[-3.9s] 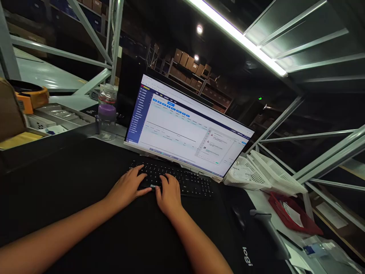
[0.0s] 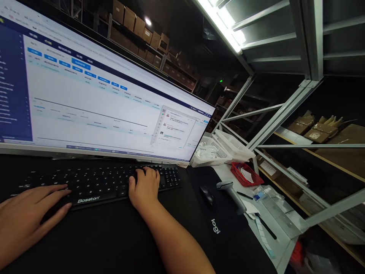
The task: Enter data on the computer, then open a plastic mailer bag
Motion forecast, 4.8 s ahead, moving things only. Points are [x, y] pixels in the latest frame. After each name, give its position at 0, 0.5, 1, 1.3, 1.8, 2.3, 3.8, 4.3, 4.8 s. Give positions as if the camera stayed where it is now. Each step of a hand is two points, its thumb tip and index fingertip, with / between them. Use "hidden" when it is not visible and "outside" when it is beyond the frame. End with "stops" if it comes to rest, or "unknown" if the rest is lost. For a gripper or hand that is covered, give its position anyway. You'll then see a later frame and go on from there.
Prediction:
right hand: [130, 177]/[135, 170] [129, 177]/[135, 170] [104, 194]/[118, 171] [95, 197]/[102, 179] [91, 203]/[89, 191] [98, 203]/[94, 191] [130, 178]/[138, 168] [129, 178]/[135, 170] [128, 179]/[135, 170]

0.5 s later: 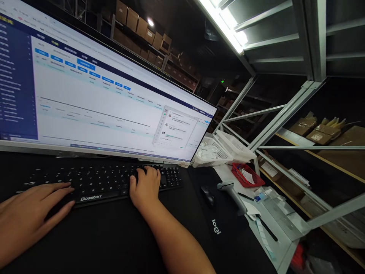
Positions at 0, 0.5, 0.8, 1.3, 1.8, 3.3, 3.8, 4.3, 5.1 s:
right hand: [131, 176]/[137, 169] [106, 192]/[120, 170] [97, 195]/[105, 178] [93, 201]/[92, 189] [100, 202]/[97, 189] [132, 177]/[140, 168] [130, 177]/[137, 169] stops

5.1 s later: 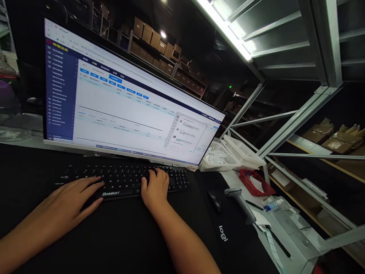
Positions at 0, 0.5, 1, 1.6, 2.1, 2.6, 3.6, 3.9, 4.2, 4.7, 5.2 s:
left hand: [100, 198]/[103, 183] [100, 196]/[96, 178] [103, 190]/[93, 170] [100, 196]/[100, 185] [100, 195]/[102, 186] [99, 195]/[96, 183] [101, 194]/[101, 181] [104, 196]/[103, 183] [102, 195]/[103, 181] [100, 196]/[102, 182] [98, 197]/[103, 182]

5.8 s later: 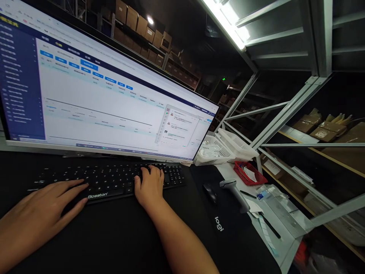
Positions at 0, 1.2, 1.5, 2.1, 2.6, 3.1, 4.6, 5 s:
left hand: [82, 200]/[87, 183] [84, 200]/[88, 184] [84, 201]/[88, 184] [85, 201]/[84, 183] [85, 201]/[81, 193] [84, 195]/[90, 182] [87, 199]/[89, 187] [82, 197]/[85, 185]
right hand: [136, 176]/[141, 168] [135, 176]/[142, 165] [137, 175]/[145, 164] [138, 177]/[144, 165] [144, 182]/[134, 172] [112, 186]/[117, 170] [138, 185]/[124, 186] [129, 187]/[119, 183]

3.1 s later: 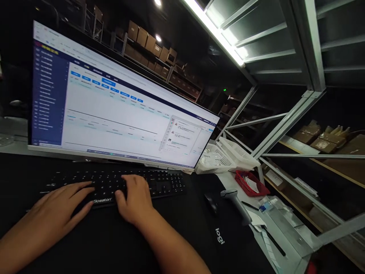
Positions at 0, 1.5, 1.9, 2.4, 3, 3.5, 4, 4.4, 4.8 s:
left hand: [89, 200]/[95, 187] [92, 204]/[94, 193] [88, 202]/[91, 190] [82, 195]/[69, 184] [85, 203]/[80, 187] [87, 205]/[81, 197] [80, 204]/[74, 198] [87, 201]/[84, 184] [86, 202]/[87, 193]
right hand: [117, 192]/[122, 176] [140, 192]/[127, 193] [132, 194]/[123, 189] [128, 193]/[122, 185] [120, 195]/[124, 175] [116, 197]/[116, 185] [116, 197]/[117, 185] [110, 196]/[114, 184] [106, 198]/[119, 178]

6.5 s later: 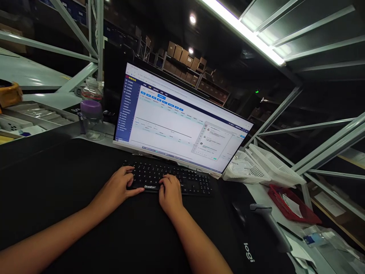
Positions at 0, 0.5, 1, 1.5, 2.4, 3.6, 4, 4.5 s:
left hand: [143, 187]/[127, 188] [144, 189]/[139, 174] [141, 184]/[142, 178] [141, 184]/[142, 176] [141, 184]/[141, 176] [143, 185]/[143, 175] [150, 192]/[151, 176] [144, 184]/[143, 169]
right hand: [163, 187]/[157, 183] [162, 186]/[157, 181] [150, 180]/[151, 172] [157, 184]/[155, 176] [177, 176]/[180, 170] [176, 177]/[178, 171] [177, 178]/[178, 172] [177, 177]/[180, 169]

